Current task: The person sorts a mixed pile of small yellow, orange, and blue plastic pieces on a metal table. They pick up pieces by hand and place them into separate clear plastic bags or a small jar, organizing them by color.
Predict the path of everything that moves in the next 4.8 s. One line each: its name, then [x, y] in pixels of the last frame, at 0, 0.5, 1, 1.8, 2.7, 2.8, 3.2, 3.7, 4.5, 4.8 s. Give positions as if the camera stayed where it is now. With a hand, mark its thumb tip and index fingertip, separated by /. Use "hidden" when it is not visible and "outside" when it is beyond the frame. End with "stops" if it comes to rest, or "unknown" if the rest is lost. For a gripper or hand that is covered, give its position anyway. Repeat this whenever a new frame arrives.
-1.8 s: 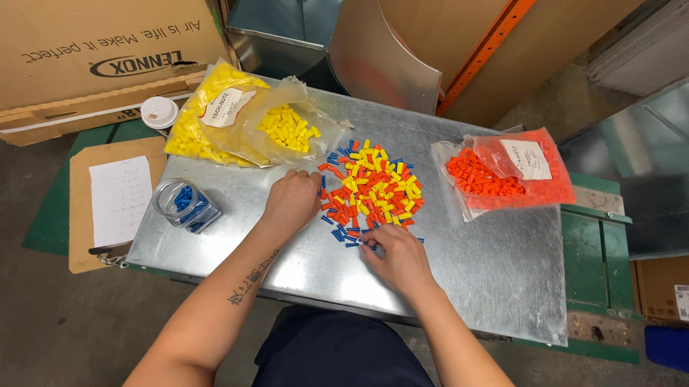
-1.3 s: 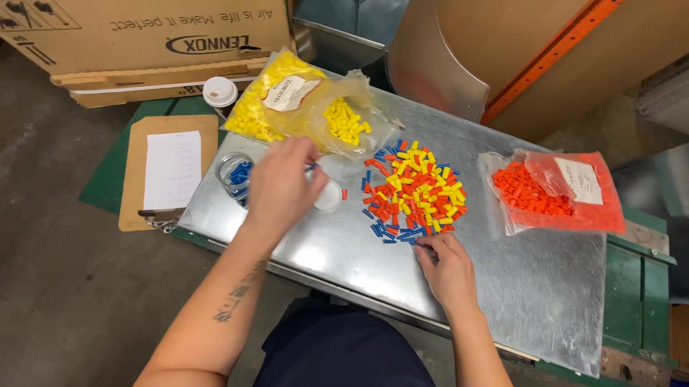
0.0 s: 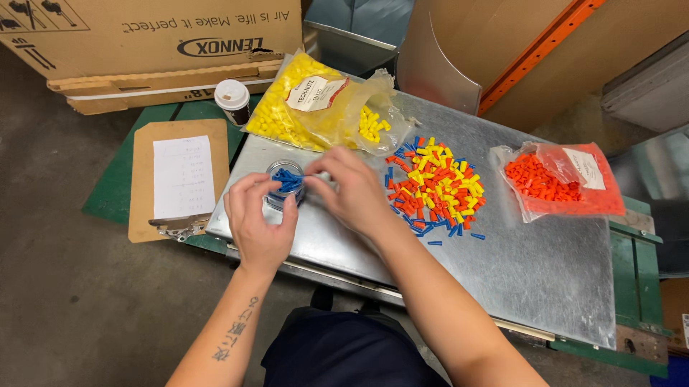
small blue plastic piece: hidden hidden [442, 243] [450, 237] [290, 177] hidden hidden hidden hidden hidden
left hand: [292, 193]/[280, 187] [359, 239]/[361, 237] [406, 227]/[411, 221] [306, 180]/[297, 179] [349, 227]/[350, 228] [362, 229]/[356, 233] [395, 212]/[399, 199] [400, 213]/[396, 213] [306, 172]/[303, 172] [393, 216]/[396, 207]
right hand: [304, 180]/[308, 174] [351, 198]/[350, 193] [445, 250]/[445, 238] [450, 239]/[450, 235] [292, 182]/[291, 175] [318, 188]/[314, 176] [445, 223]/[445, 214] [448, 229]/[445, 223] [438, 239]/[434, 234] [441, 236]/[441, 232]

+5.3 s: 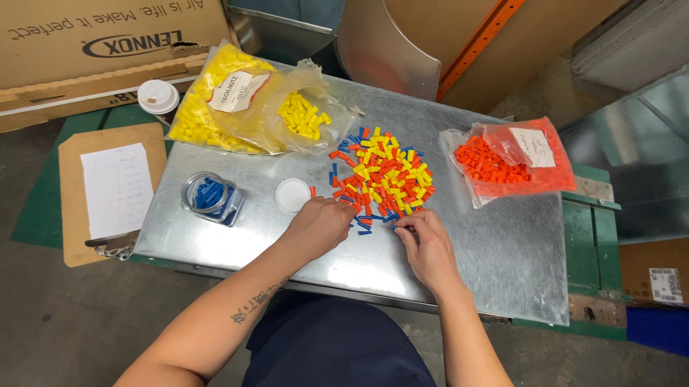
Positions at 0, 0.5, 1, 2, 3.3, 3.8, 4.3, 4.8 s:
small blue plastic piece: [401, 226] [350, 195] hidden hidden hidden hidden hidden hidden
left hand: [344, 225]/[345, 222] [205, 196]/[199, 192] [180, 209]/[177, 209] [322, 208]/[318, 193] [490, 174]/[481, 173] [363, 200]/[364, 190] [354, 198]/[359, 189] [358, 193]/[358, 188]
right hand: [399, 229]/[399, 225] [352, 197]/[351, 193] [193, 196]/[204, 193] [411, 223]/[416, 217] [493, 213]/[499, 206] [505, 179]/[510, 172] [437, 215]/[435, 203] [436, 215]/[437, 208]

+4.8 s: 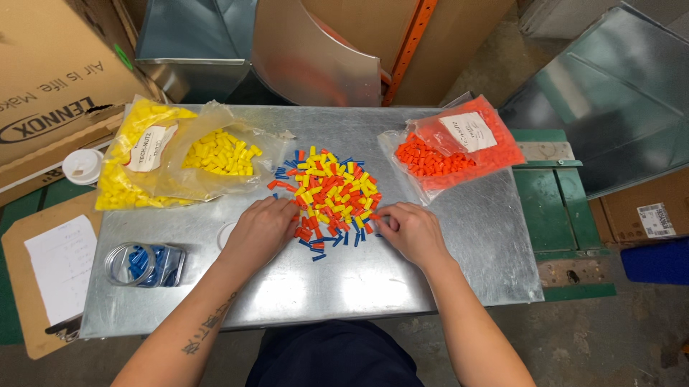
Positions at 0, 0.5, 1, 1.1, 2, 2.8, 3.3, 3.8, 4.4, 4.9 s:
small orange plastic piece: [375, 217] [452, 163] hidden hidden hidden hidden hidden hidden hidden hidden
small orange plastic piece: hidden hidden hidden hidden hidden [385, 207] [392, 209] [421, 228] [450, 167] hidden
left hand: [294, 222]/[293, 217] [370, 191]/[369, 183] [430, 163]/[432, 156] [431, 161]/[433, 157] [330, 225]/[332, 214] [337, 222]/[333, 213] [347, 210]/[344, 203] [426, 163]/[425, 154] [374, 177]/[375, 172] [300, 242]/[304, 233]
right hand: [378, 225]/[378, 218] [450, 170]/[455, 163] [467, 252]/[469, 247] [464, 256]/[466, 249] [377, 204]/[380, 197] [441, 204]/[441, 198] [389, 211]/[394, 206] [419, 235]/[423, 231] [443, 173]/[448, 169] [393, 212]/[393, 205]

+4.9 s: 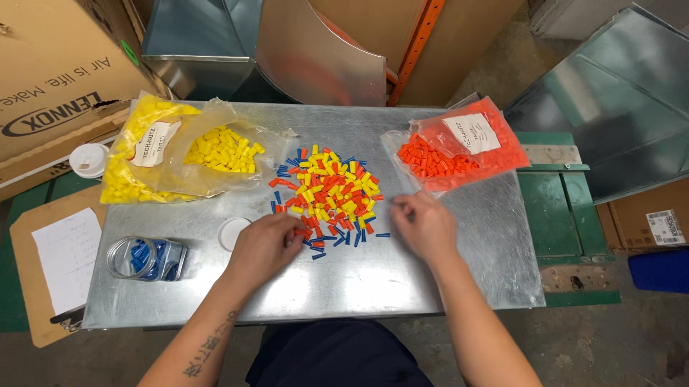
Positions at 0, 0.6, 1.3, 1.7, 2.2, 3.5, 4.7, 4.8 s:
small orange plastic piece: hidden hidden hidden hidden hidden [379, 195] [454, 162] [457, 164]
left hand: [300, 240]/[304, 231] [302, 245]/[296, 248] [310, 241]/[303, 236] [312, 243]/[313, 236] [327, 235]/[320, 231] [340, 189]/[346, 184] [326, 198]/[318, 195] [334, 190]/[324, 188]
right hand: [393, 212]/[394, 205] [370, 239]/[375, 235] [442, 170]/[443, 174] [437, 197]/[438, 190] [454, 234]/[453, 230] [389, 202]/[387, 192] [449, 168]/[453, 163] [451, 170]/[456, 163]

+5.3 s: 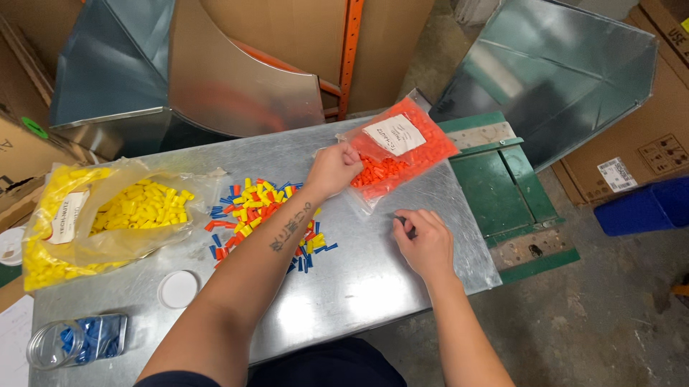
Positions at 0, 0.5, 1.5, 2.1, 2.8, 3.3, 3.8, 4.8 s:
small orange plastic piece: hidden hidden [271, 266] [392, 163] hidden hidden hidden hidden
small orange plastic piece: hidden hidden hidden hidden hidden hidden [227, 269] [378, 201]
left hand: [364, 168]/[358, 164] [277, 192]/[275, 186] [250, 271]/[244, 270] [284, 238]/[278, 237] [369, 165]/[366, 161] [222, 268]/[218, 258] [201, 271]/[198, 267] [359, 161]/[355, 157]
right hand: [396, 223]/[396, 218] [350, 231]/[349, 226] [277, 271]/[275, 264] [390, 168]/[391, 161] [389, 232]/[388, 225] [312, 240]/[309, 233] [237, 272]/[229, 265] [378, 209]/[381, 203]

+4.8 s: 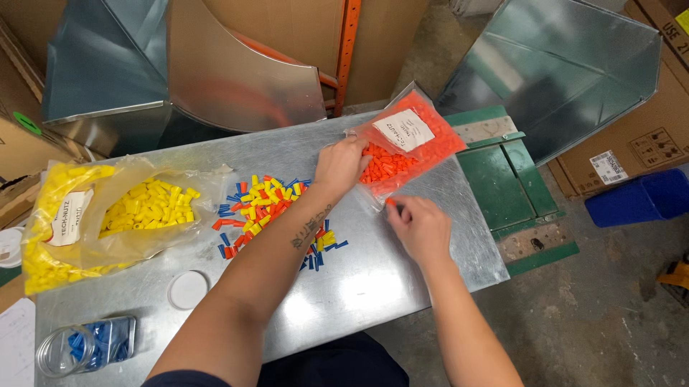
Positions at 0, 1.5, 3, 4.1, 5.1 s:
left hand: [368, 159]/[364, 155] [303, 206]/[295, 202] [302, 214]/[304, 207] [304, 221]/[300, 212] [336, 170]/[335, 165]
right hand: [390, 209]/[393, 203] [311, 236]/[317, 226] [339, 224]/[330, 217] [388, 170]/[397, 164] [372, 223]/[371, 215]

